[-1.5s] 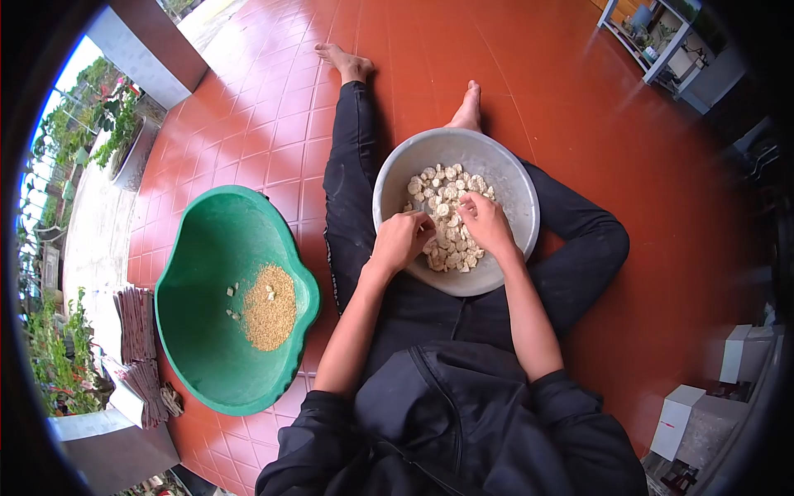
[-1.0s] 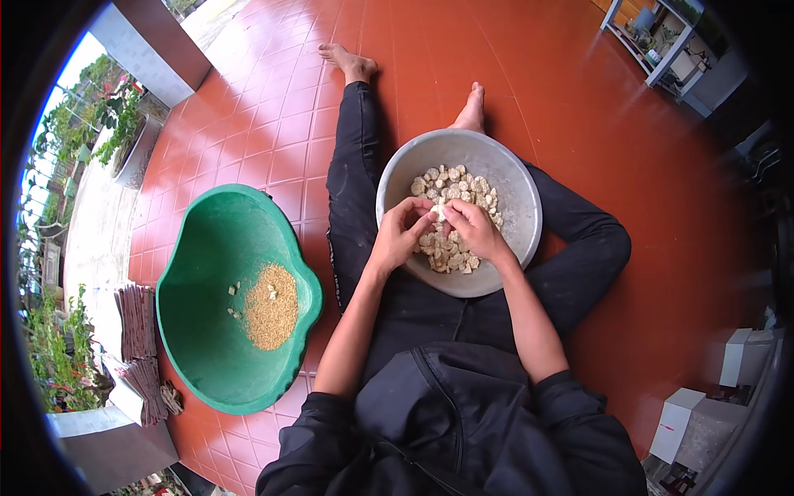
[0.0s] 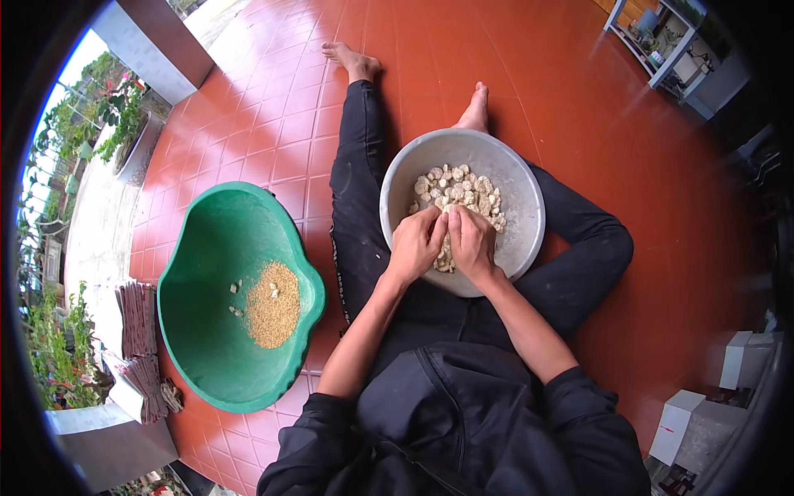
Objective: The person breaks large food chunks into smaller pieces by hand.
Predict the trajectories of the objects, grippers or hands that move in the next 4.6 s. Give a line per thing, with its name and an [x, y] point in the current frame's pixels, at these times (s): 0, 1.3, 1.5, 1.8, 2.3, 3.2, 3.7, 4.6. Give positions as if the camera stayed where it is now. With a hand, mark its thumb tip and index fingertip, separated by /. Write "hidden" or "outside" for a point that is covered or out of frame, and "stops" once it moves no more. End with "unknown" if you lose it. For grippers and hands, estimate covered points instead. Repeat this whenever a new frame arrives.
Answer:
pale dried food slice: [445, 210] [439, 219] [437, 220] [438, 221] [434, 221] [439, 220] [439, 226] [433, 214]
left hand: [445, 216]/[435, 227] [439, 223]/[443, 241] [439, 224]/[438, 243] [439, 224]/[432, 243] [438, 221]/[434, 218] [440, 222]/[443, 234] [439, 232]/[431, 250] [434, 215]/[429, 222]
right hand: [452, 212]/[453, 218] [445, 210]/[446, 225] [443, 212]/[443, 227] [440, 216]/[443, 229] [440, 216]/[444, 229] [444, 208]/[446, 224] [443, 215]/[445, 232] [441, 210]/[442, 225]

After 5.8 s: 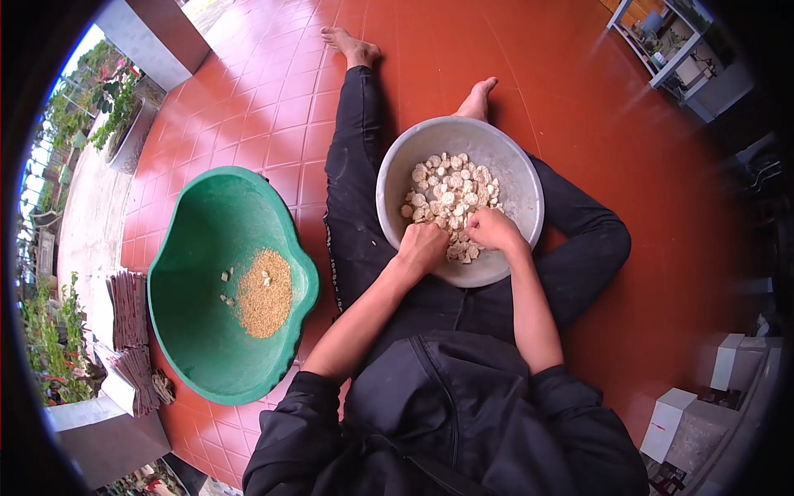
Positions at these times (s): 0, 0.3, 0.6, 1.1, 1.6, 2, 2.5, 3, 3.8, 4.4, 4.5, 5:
pale dried food slice: hidden [444, 210] [441, 202] [439, 201] [438, 195] [440, 192] [451, 212] hidden hidden hidden hidden [463, 205]
left hand: [434, 244]/[430, 246] [442, 212]/[444, 217] [435, 203]/[437, 208] [438, 204]/[440, 209] [434, 197]/[435, 205] [423, 190]/[429, 195] [424, 190]/[424, 186] [429, 198]/[430, 194] [431, 202]/[430, 204] [420, 193]/[421, 192] [429, 198]/[430, 194] [340, 228]/[337, 220]
right hand: [470, 232]/[472, 234] [458, 191]/[461, 213] [451, 196]/[456, 215] [449, 202]/[453, 207] [448, 193]/[450, 200] [452, 192]/[447, 205] [455, 192]/[439, 198] [444, 199]/[444, 200] [443, 205]/[444, 202] [449, 193]/[450, 196] [441, 201]/[438, 201] [475, 186]/[447, 177]

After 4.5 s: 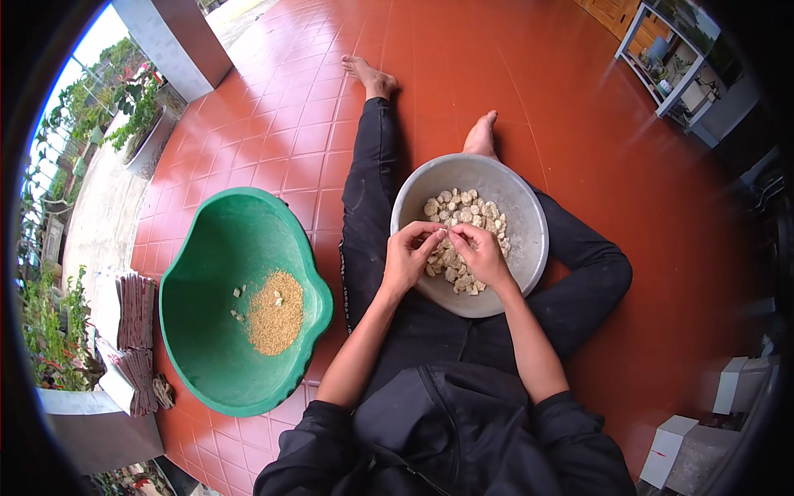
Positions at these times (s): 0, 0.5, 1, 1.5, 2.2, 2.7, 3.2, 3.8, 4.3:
pale dried food slice: hidden [471, 240] [462, 235] [457, 238] [442, 239] stops
left hand: [440, 233]/[442, 229] [358, 258]/[356, 250] [414, 285]/[414, 275] [429, 231]/[429, 230] [434, 238]/[438, 231] [439, 244]/[442, 238] [443, 247]/[444, 249] [447, 249]/[445, 258] [447, 247]/[447, 257]
right hand: [451, 236]/[448, 235] [484, 222]/[458, 213] [490, 223]/[455, 205] [459, 231]/[448, 223] [450, 242]/[450, 242] [451, 248]/[450, 251] [450, 246]/[452, 253] stops

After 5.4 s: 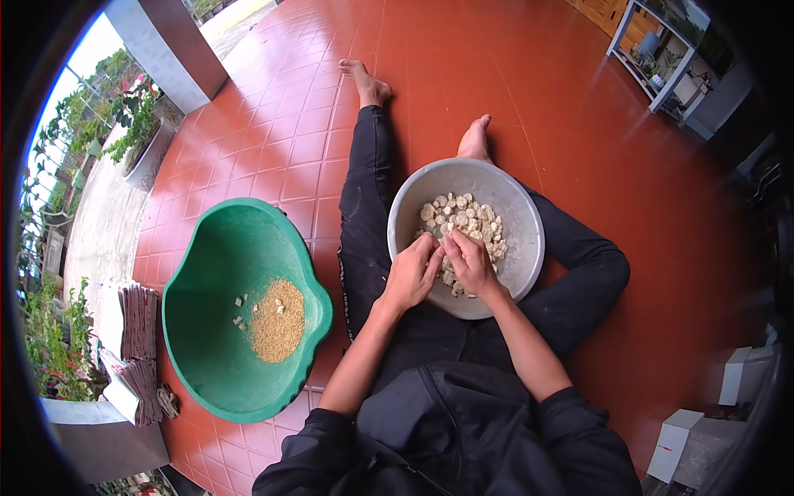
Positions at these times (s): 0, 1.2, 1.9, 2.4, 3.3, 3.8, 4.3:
right hand: [448, 239]/[452, 248] [447, 237]/[446, 248] [439, 237]/[435, 246] [443, 240]/[444, 253] [442, 251]/[441, 257] [454, 230]/[449, 253] [450, 240]/[452, 254]

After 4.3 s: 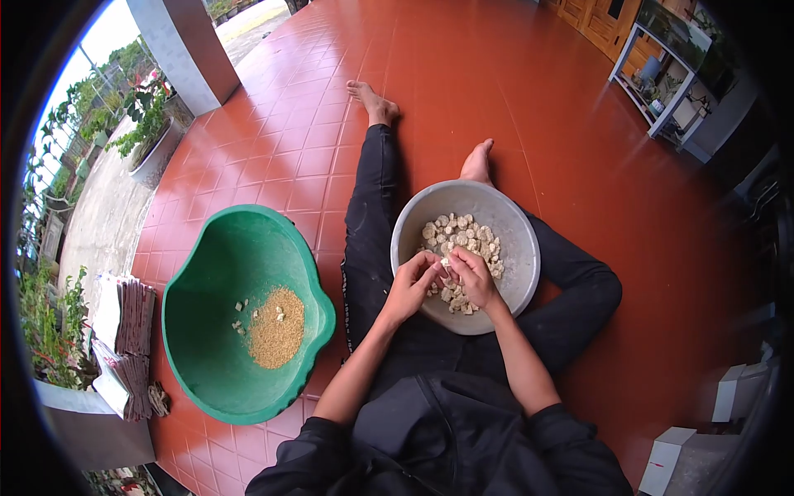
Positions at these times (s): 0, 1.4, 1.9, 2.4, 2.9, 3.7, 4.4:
pale dried food slice: [445, 262] [450, 282] [450, 288] [449, 279] [452, 280] [451, 282] hidden
left hand: [440, 263]/[443, 266] [451, 287]/[443, 289] [448, 296]/[439, 294] [446, 288]/[446, 281] [448, 285]/[451, 277] [446, 290]/[442, 286] [439, 294]/[437, 293]
right hand: [451, 257]/[453, 271] [454, 288]/[460, 290] [455, 295]/[458, 294] [456, 279]/[459, 277] [457, 281]/[458, 286] [457, 292]/[460, 293] [452, 295]/[456, 295]

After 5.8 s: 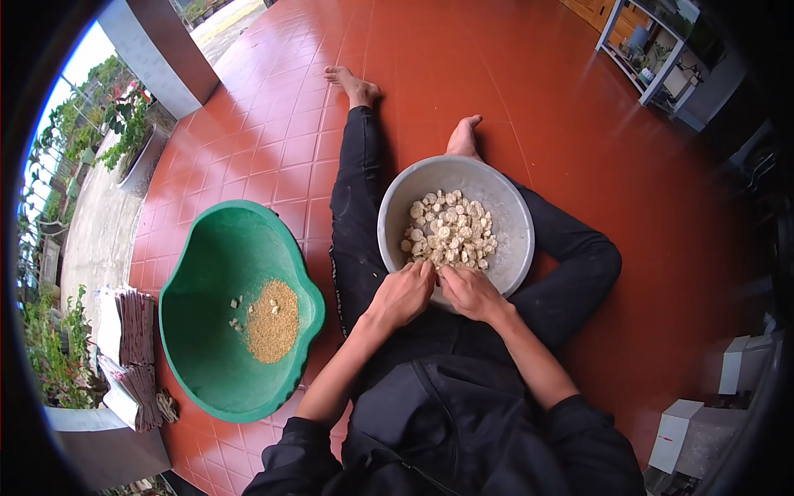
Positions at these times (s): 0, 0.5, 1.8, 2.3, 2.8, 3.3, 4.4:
left hand: [429, 282]/[425, 275] [432, 284]/[429, 279] [435, 273]/[427, 278] [431, 264]/[432, 278] [440, 276]/[437, 272] [436, 270]/[432, 266] [438, 266]/[444, 285]
right hand: [442, 282]/[448, 280] [443, 282]/[448, 281] [442, 273]/[448, 285] [438, 268]/[438, 264] [445, 266]/[439, 278] [439, 264]/[444, 273] [444, 271]/[448, 276]

